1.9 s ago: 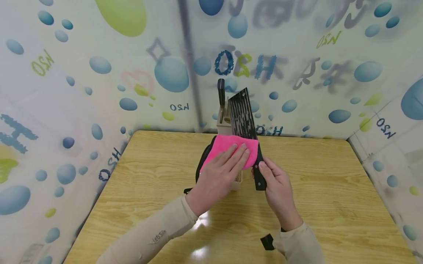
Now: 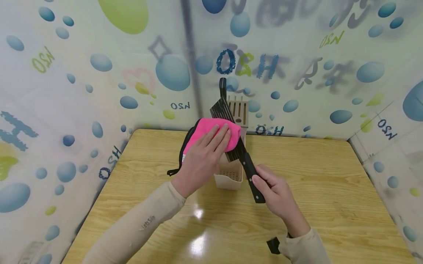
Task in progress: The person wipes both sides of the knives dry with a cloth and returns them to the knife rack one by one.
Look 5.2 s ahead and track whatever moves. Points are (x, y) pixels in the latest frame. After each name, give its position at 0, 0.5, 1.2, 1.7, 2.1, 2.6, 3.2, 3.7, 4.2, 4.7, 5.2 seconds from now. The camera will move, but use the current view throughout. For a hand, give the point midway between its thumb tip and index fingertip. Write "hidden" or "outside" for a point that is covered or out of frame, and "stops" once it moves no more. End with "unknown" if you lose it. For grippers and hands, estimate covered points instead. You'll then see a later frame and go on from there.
pink cloth with black trim: (210, 139) (202, 132) (197, 125) (203, 132) (207, 139) (212, 146) (212, 142) (204, 136) (197, 132) (188, 132) (187, 130)
black-handled cleaver with striped blade: (237, 147) (234, 153) (234, 152) (238, 146) (242, 141) (245, 138) (237, 146) (234, 149) (245, 144) (239, 149) (235, 151)
left hand: (220, 141) (209, 131) (205, 124) (212, 132) (217, 141) (223, 150) (222, 146) (215, 138) (208, 133) (203, 129) (200, 126)
right hand: (246, 172) (246, 177) (247, 178) (250, 172) (254, 166) (256, 164) (246, 171) (244, 173) (255, 171) (256, 176) (251, 178)

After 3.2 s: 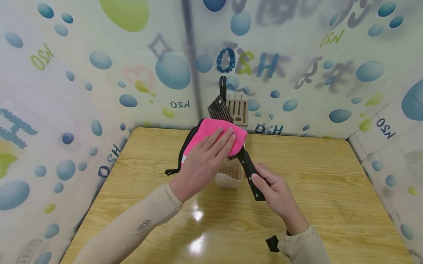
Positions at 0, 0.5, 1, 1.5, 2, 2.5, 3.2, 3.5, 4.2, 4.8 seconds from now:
pink cloth with black trim: (212, 141) (204, 134) (197, 131) (188, 131) (187, 128) (188, 129) (198, 137) (204, 140) (215, 147) (213, 144)
left hand: (222, 144) (215, 137) (208, 132) (203, 128) (200, 124) (202, 127) (213, 139) (218, 146) (231, 155) (228, 152)
right hand: (246, 169) (244, 172) (255, 170) (256, 175) (251, 176) stops

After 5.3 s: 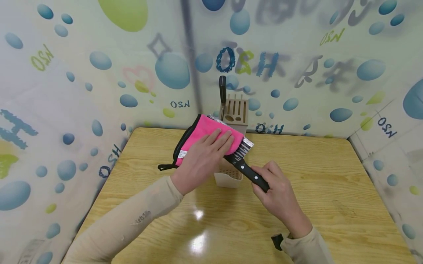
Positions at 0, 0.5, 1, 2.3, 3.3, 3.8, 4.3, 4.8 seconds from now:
pink cloth with black trim: (207, 139) (199, 134) (190, 131) (205, 140) (214, 153) (217, 157) (223, 163) (219, 157)
left hand: (221, 146) (213, 137) (204, 128) (220, 145) (229, 157) (235, 163) (241, 169) (237, 166)

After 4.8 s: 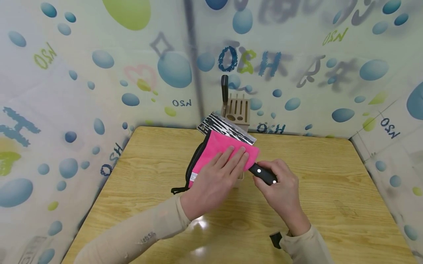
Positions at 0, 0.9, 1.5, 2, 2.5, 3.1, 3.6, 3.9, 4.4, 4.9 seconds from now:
pink cloth with black trim: (221, 156) (208, 146) (197, 139) (188, 134) (189, 135) (201, 141) (209, 144) (215, 147) (214, 145) (208, 141)
left hand: (238, 165) (224, 151) (211, 138) (203, 131) (205, 133) (217, 142) (225, 150) (230, 153) (230, 151) (223, 146)

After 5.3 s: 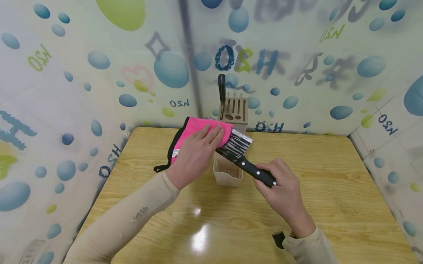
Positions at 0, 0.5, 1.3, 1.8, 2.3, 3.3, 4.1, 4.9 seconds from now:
pink cloth with black trim: (199, 138) (190, 134) (193, 136) (203, 141) (213, 145) (211, 141) (196, 133) (199, 136)
left hand: (214, 139) (205, 130) (209, 134) (219, 143) (230, 149) (226, 144) (211, 130) (214, 135)

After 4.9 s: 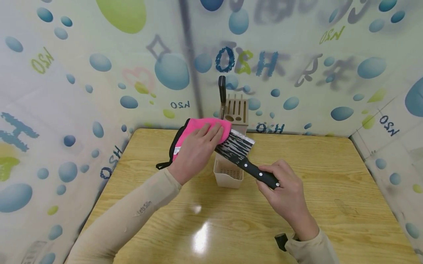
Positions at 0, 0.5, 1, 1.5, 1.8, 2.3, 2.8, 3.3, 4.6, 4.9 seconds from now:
pink cloth with black trim: (200, 137) (208, 140) (215, 148) (216, 152) (220, 157) (224, 160) (219, 155) (215, 150) (198, 140) (191, 137)
left hand: (214, 136) (223, 144) (232, 152) (235, 157) (239, 163) (243, 167) (237, 162) (232, 156) (213, 139) (206, 133)
right hand: (254, 173) (255, 172) (256, 171) (256, 170) (256, 169) (257, 169) (257, 170) (257, 171) (262, 173) (265, 171)

